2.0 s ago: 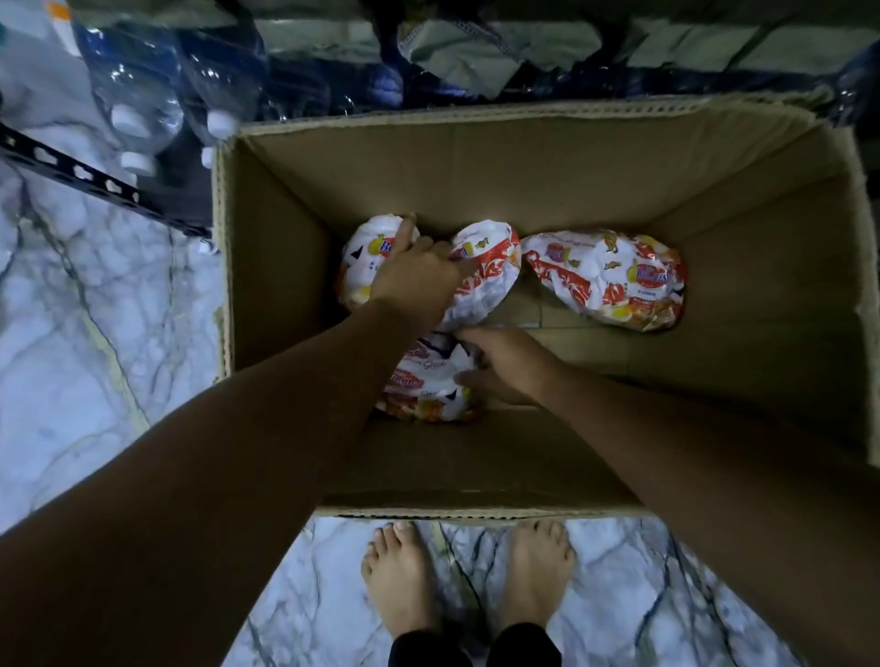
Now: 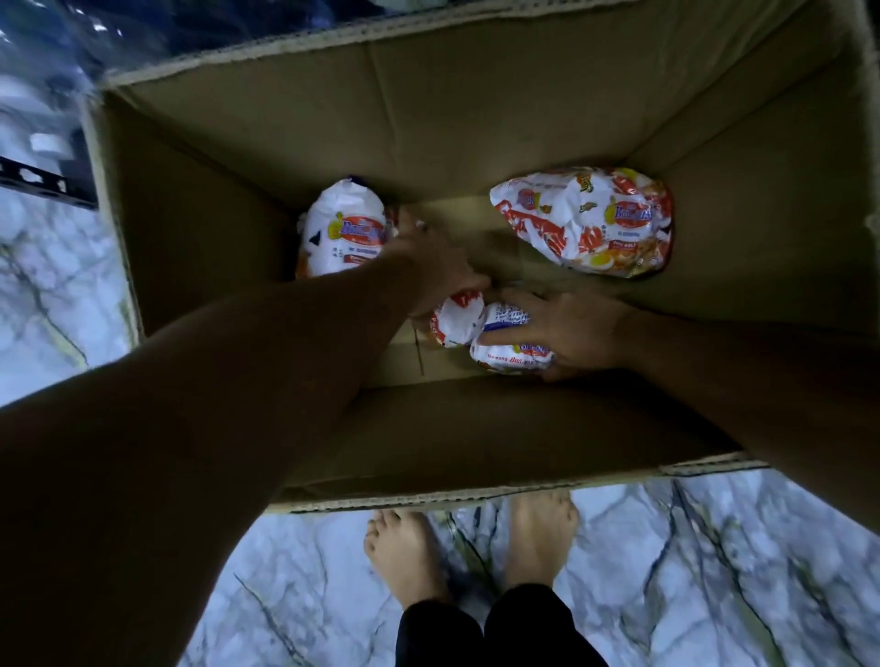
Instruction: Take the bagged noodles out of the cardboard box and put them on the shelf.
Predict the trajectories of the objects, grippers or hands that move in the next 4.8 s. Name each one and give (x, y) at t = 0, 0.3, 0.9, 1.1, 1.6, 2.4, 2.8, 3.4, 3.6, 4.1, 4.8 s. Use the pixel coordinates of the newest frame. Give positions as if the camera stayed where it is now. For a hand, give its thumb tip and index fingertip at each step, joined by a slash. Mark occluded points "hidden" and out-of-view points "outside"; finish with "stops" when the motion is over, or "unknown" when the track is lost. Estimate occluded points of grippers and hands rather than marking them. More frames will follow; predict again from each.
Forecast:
white and blue noodle bag: (523, 338) (575, 329) hidden hidden hidden hidden hidden hidden hidden hidden hidden
left hand: (395, 543)/(391, 536) (378, 486)/(372, 474) unknown
right hand: (538, 379)/(477, 325) (601, 379)/(533, 315) unknown

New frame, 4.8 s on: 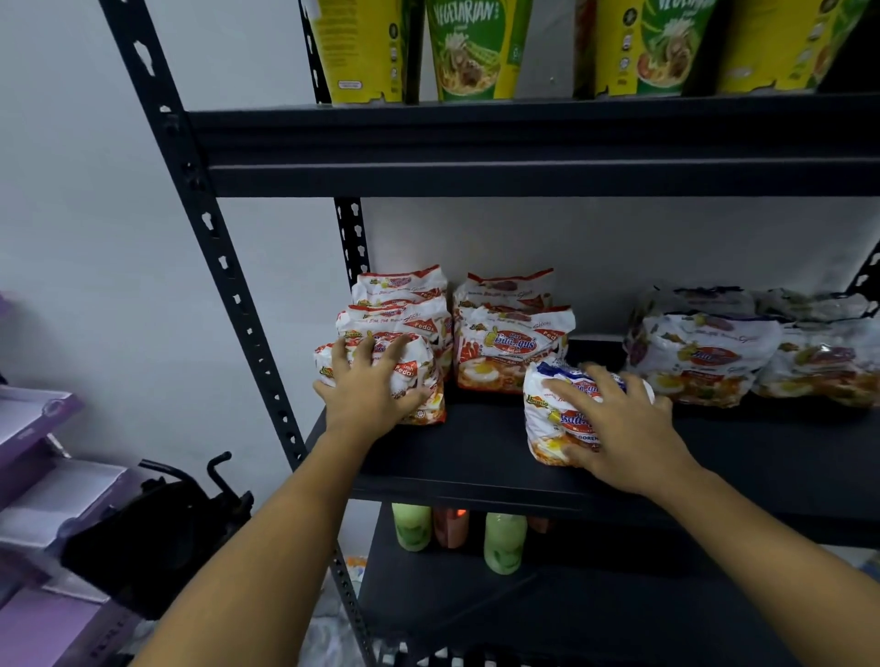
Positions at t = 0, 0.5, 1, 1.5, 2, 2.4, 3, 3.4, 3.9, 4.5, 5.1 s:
white and blue noodle bag: (583, 415) (585, 416) (607, 419) (746, 441) (853, 439) (840, 414) (831, 396) (865, 395) stops
left hand: (430, 388)/(400, 334) (440, 393)/(406, 335) (546, 466)/(535, 424) (689, 485)/(672, 434) (794, 483)/(746, 433) (795, 484)/(747, 433) (795, 481)/(750, 433) (782, 471)/(738, 429) (712, 416)/(688, 402) (714, 388)/(651, 338) (713, 378)/(650, 330)
right hand: (556, 447)/(551, 372) (561, 447)/(556, 374) (590, 446)/(584, 377) (735, 481)/(740, 402) (863, 475)/(870, 395) (854, 446)/(855, 378) (849, 424)/(847, 362) (865, 422)/(871, 356) (780, 481)/(751, 440) stops

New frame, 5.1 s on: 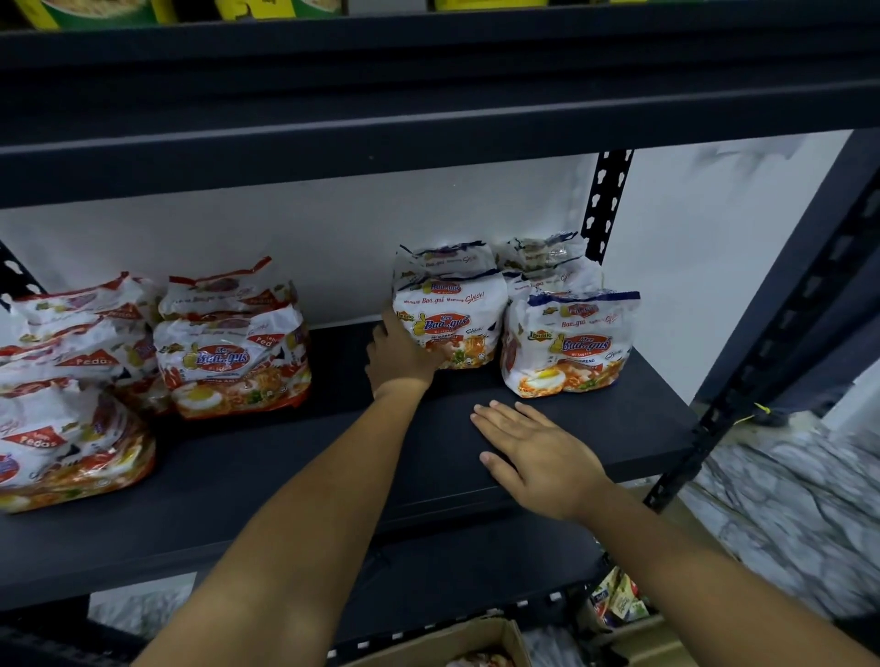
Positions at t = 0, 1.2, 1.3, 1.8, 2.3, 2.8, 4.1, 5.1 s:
left hand: (453, 349)/(393, 307) (381, 555)/(372, 505) (374, 595)/(369, 538) outside outside outside outside outside
right hand: (486, 451)/(475, 410) (485, 495)/(480, 469) (474, 544)/(465, 503) outside outside outside outside outside

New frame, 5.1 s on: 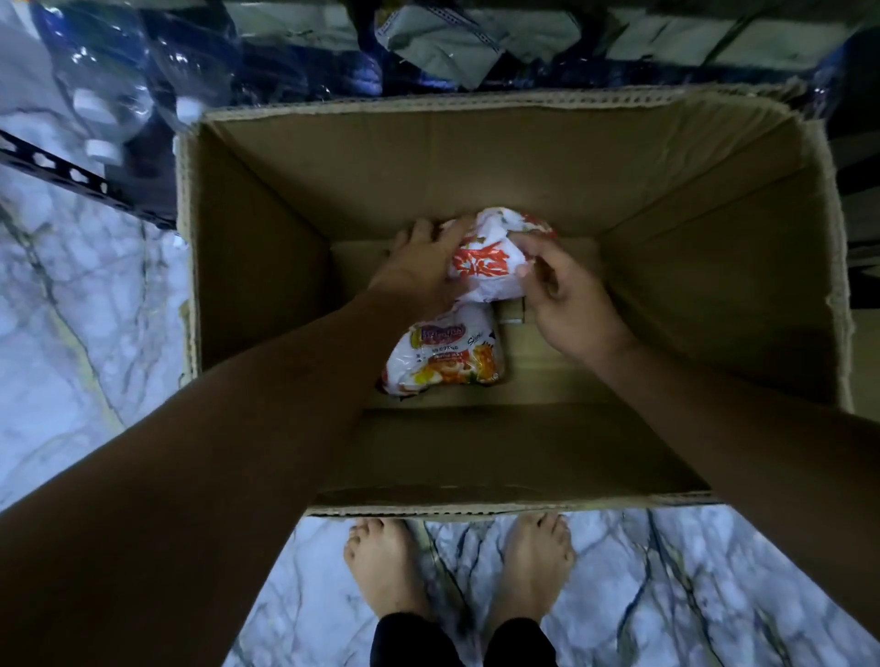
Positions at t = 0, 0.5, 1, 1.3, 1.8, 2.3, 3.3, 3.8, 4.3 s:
white and blue noodle bag: (443, 349) (437, 342) (489, 350) (531, 359) (520, 354) (533, 323) (522, 322) (571, 341) hidden
white and red noodle bag: (492, 253) (417, 254) (411, 263) (419, 301) (421, 300) (412, 279) (412, 284) (423, 309) hidden
left hand: (471, 284)/(465, 218) (370, 264)/(383, 221) (379, 262)/(374, 247) (419, 297)/(407, 265) (407, 374)/(446, 354) (431, 304)/(427, 236) (435, 321)/(461, 276) (441, 361)/(448, 261) unknown
right hand: (523, 267)/(516, 238) (463, 318)/(474, 302) (502, 358)/(529, 309) (567, 363)/(572, 307) (537, 402)/(474, 367) (545, 360)/(503, 297) (520, 363)/(485, 306) (562, 387)/(527, 286) unknown

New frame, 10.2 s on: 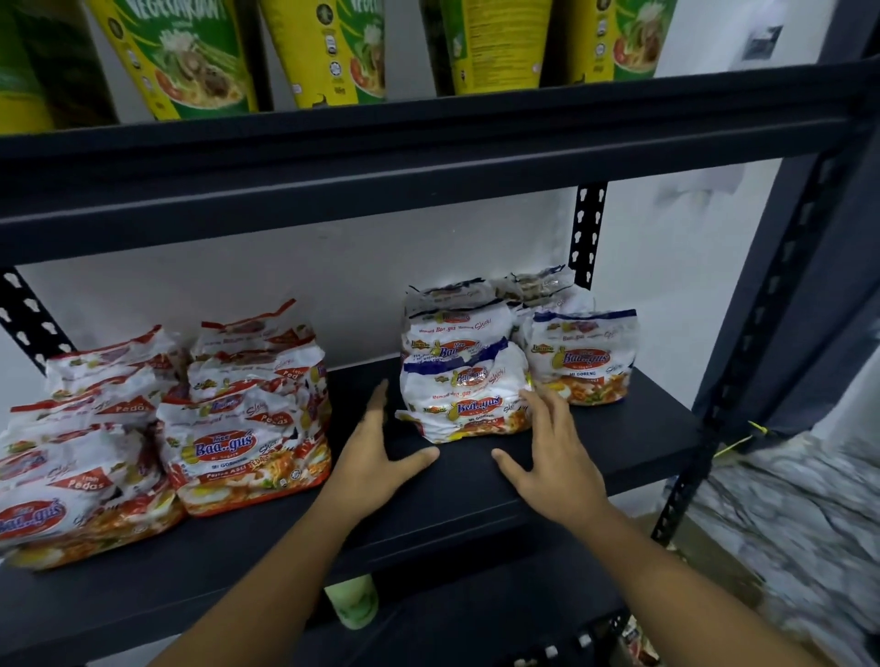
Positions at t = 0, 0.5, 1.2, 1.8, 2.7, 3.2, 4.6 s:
left hand: (437, 453)/(382, 378) (449, 416)/(402, 370) (444, 317)/(423, 289) (436, 307)/(421, 308) (446, 336)/(432, 317) (409, 337)/(398, 331) (483, 411)/(405, 361)
right hand: (496, 448)/(525, 389) (491, 445)/(522, 379) (486, 446)/(531, 381) (488, 447)/(529, 380) (485, 446)/(527, 381) (486, 446)/(528, 379) (574, 360)/(633, 310)

